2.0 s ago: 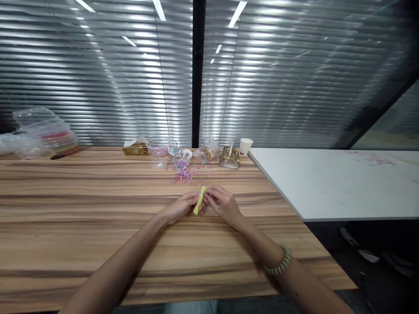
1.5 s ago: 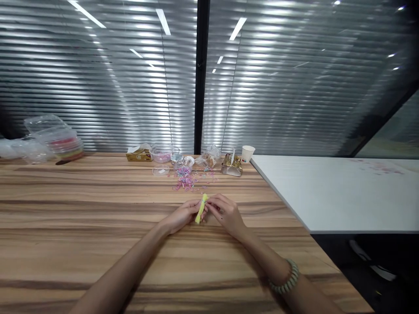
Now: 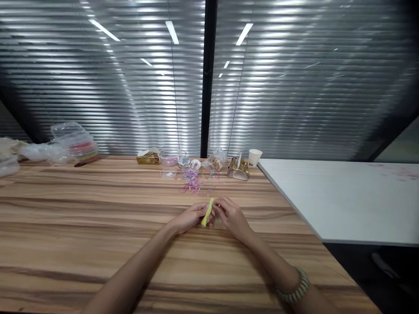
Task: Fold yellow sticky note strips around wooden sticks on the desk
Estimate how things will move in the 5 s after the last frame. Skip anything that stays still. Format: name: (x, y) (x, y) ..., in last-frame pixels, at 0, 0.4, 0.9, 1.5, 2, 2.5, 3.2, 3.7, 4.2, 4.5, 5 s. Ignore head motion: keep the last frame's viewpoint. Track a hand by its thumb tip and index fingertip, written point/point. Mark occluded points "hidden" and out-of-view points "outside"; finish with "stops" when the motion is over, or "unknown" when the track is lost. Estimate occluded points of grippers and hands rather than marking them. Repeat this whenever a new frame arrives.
right hand: (216, 207)/(211, 208) (215, 208)/(211, 207) (216, 206)/(212, 209) (216, 207)/(212, 209) (217, 207)/(211, 209) (216, 207)/(210, 208) (215, 206)/(211, 207) (220, 202)/(217, 201) (216, 207)/(213, 208) stops

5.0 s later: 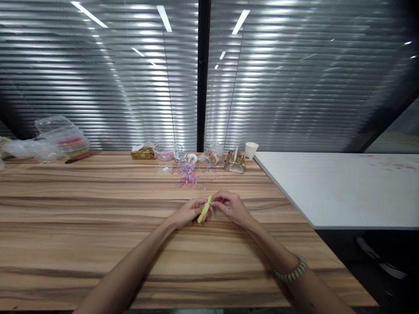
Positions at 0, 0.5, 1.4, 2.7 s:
folded yellow paper strip bundle: (205, 209) (204, 210) (202, 199) (201, 205)
left hand: (211, 206)/(212, 213) (211, 206)/(210, 214) (205, 193)/(204, 198) (208, 207)/(210, 201)
right hand: (212, 203)/(211, 204) (208, 207)/(210, 205) (294, 178)/(294, 179) (314, 188)/(313, 186)

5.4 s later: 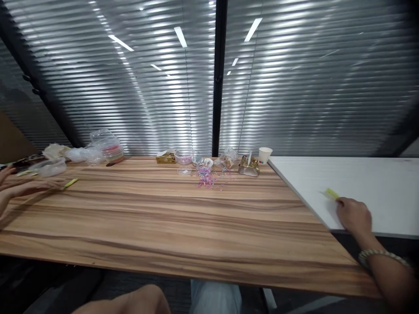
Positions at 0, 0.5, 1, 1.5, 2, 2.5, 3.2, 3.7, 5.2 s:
pair of folded yellow paper strips: (333, 194) (239, 181) (220, 190) (220, 190) (221, 190) (220, 192) (221, 192) stops
right hand: (340, 202)/(337, 201) (241, 189)/(240, 189) (223, 197)/(226, 194) (224, 196)/(223, 187) (226, 193)/(223, 188) (223, 194)/(220, 191) (224, 193)/(222, 189) (230, 190)/(229, 190) (228, 191)/(226, 192)

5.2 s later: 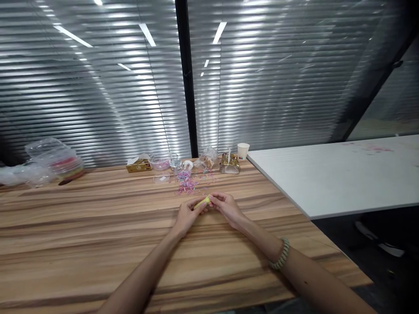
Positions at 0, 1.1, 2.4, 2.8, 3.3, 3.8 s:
left hand: (207, 203)/(208, 197) (204, 205)/(204, 200) (200, 199)/(201, 195) stops
right hand: (210, 198)/(208, 198) (213, 198)/(209, 195) (213, 191)/(212, 189) (212, 196)/(209, 195) (213, 197)/(211, 198) (214, 197)/(213, 199)

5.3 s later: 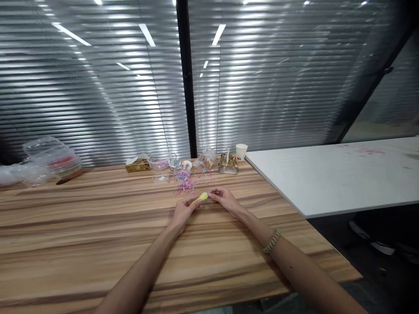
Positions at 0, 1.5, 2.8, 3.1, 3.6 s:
right hand: (208, 195)/(207, 195) (208, 198)/(207, 196) (208, 201)/(203, 185) (208, 203)/(203, 185) (211, 206)/(202, 192)

